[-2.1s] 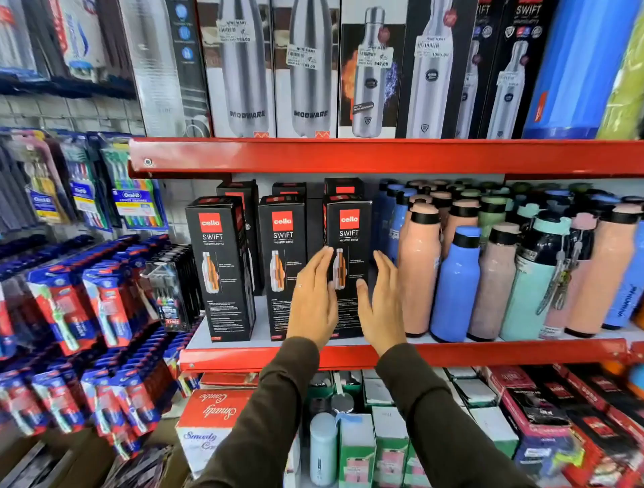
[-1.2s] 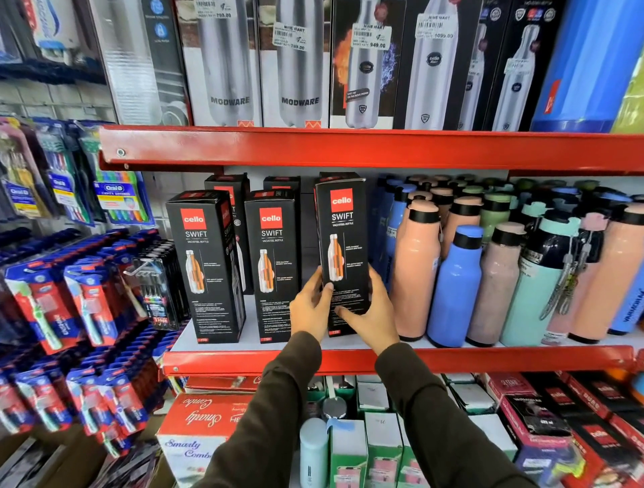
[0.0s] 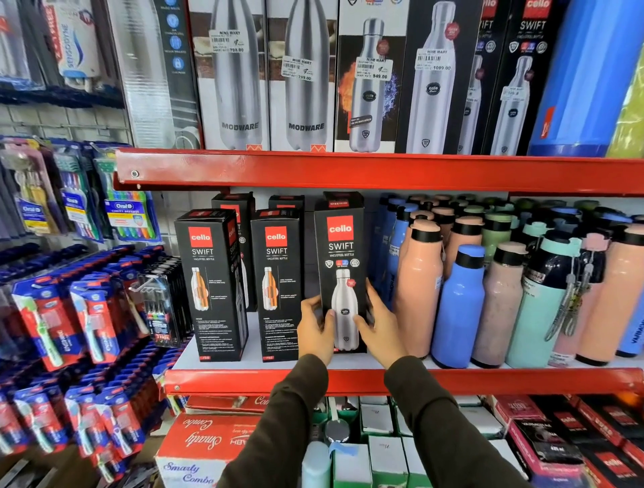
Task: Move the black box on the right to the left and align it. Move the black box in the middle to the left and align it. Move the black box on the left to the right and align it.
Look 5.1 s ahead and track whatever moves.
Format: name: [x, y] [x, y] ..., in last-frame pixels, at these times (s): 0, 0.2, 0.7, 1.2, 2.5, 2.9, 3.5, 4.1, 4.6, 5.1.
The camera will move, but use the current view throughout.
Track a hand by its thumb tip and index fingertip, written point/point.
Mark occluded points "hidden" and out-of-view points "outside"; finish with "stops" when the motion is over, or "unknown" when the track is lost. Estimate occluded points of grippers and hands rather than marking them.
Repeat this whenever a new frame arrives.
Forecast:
black Cello Swift bottle box: [278, 287] [278, 287] [278, 287] [278, 287] [286, 272] [274, 274] [283, 283] [281, 283] stops
left hand: [331, 312]/[323, 301] [332, 316]/[324, 304] [334, 316]/[325, 304] [317, 317]/[310, 297] [252, 304]/[259, 295] [258, 316]/[252, 304] [264, 323]/[256, 315] [264, 325]/[255, 311] [199, 322]/[184, 303] [196, 314]/[194, 299]
right hand: [356, 318]/[364, 280] [356, 323]/[365, 284] [359, 325]/[367, 287] [351, 327]/[356, 314] [255, 325]/[300, 289] [273, 324]/[304, 281] [295, 331]/[303, 298] [295, 329]/[302, 304] [235, 328]/[242, 304] [201, 341]/[228, 301]

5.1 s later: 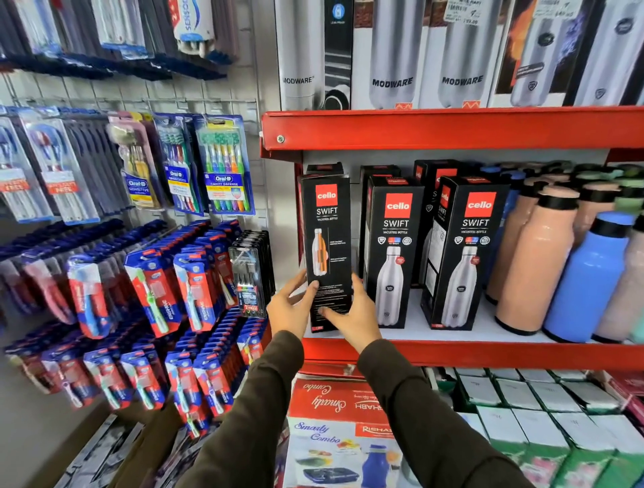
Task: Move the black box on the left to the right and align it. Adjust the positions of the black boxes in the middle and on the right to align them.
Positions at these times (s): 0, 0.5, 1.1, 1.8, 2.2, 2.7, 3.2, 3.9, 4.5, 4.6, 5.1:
black Cello Swift bottle box: [392, 255] [392, 255] [392, 255] [392, 255] [392, 255] [392, 255] [394, 253] [398, 261] [416, 263] stops
left hand: [316, 284]/[308, 270] [298, 279]/[297, 263] [309, 284]/[300, 274] [306, 287]/[302, 280] [306, 298]/[304, 292] [302, 304]/[296, 293] [376, 284]/[360, 264] [378, 296]/[365, 280] [406, 295]/[393, 277] [426, 292]/[419, 273] [446, 286]/[431, 271]
right hand: [320, 311]/[340, 273] [310, 302]/[337, 268] [337, 300]/[346, 263] [341, 291]/[345, 271] [343, 303]/[346, 283] [372, 303]/[373, 284] [409, 283]/[414, 270] [416, 295]/[417, 281] [468, 294]/[468, 276] [477, 290]/[486, 271] [482, 284]/[482, 270]

